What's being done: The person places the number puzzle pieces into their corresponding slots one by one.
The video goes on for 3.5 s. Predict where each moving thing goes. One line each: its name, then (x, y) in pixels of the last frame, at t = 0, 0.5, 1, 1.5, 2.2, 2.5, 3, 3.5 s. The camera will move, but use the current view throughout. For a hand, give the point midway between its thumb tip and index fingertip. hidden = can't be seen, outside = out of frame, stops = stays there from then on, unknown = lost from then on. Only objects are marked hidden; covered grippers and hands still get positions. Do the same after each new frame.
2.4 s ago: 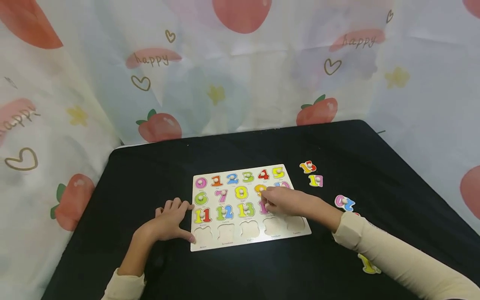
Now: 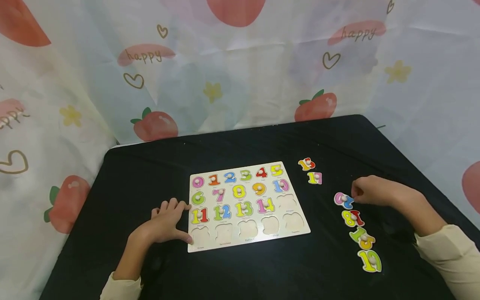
yellow and red number 15 puzzle piece: (307, 164) (307, 164) (307, 164) (307, 164) (307, 163) (306, 164) (292, 193) (286, 202)

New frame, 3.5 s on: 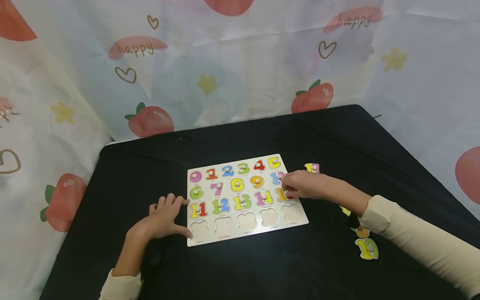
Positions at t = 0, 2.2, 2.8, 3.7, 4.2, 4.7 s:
green and orange number 16 puzzle piece: (361, 231) hidden (250, 220) (203, 228) stops

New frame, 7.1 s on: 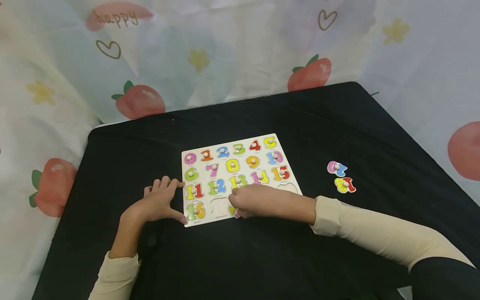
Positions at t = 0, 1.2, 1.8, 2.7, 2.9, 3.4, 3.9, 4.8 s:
yellow and pink number 17 puzzle piece: (235, 211) (219, 208) stops
red and yellow number 18 puzzle piece: (345, 185) (345, 185) (345, 185) (311, 187) (304, 187) (258, 202) (241, 202) (244, 204)
right hand: (246, 210) (230, 212) (296, 167) unknown

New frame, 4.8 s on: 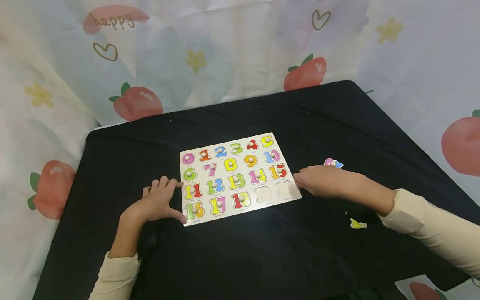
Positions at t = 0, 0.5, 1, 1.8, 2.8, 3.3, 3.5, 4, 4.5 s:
yellow and green number 19 puzzle piece: (358, 223) (358, 223) (353, 221) (299, 196) (264, 197) stops
right hand: (308, 190) (364, 221) (361, 219) (309, 191) (273, 196) (273, 193) (303, 174) (339, 170) (330, 170)

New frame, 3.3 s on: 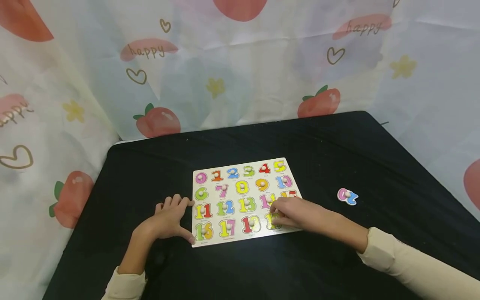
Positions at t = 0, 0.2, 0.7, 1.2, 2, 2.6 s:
blue and pink number 20 puzzle piece: (347, 196) (347, 196) (345, 197) (341, 199) (296, 215) (295, 216)
right hand: (283, 217) (314, 199) (353, 198) (344, 197) (304, 213) (301, 216)

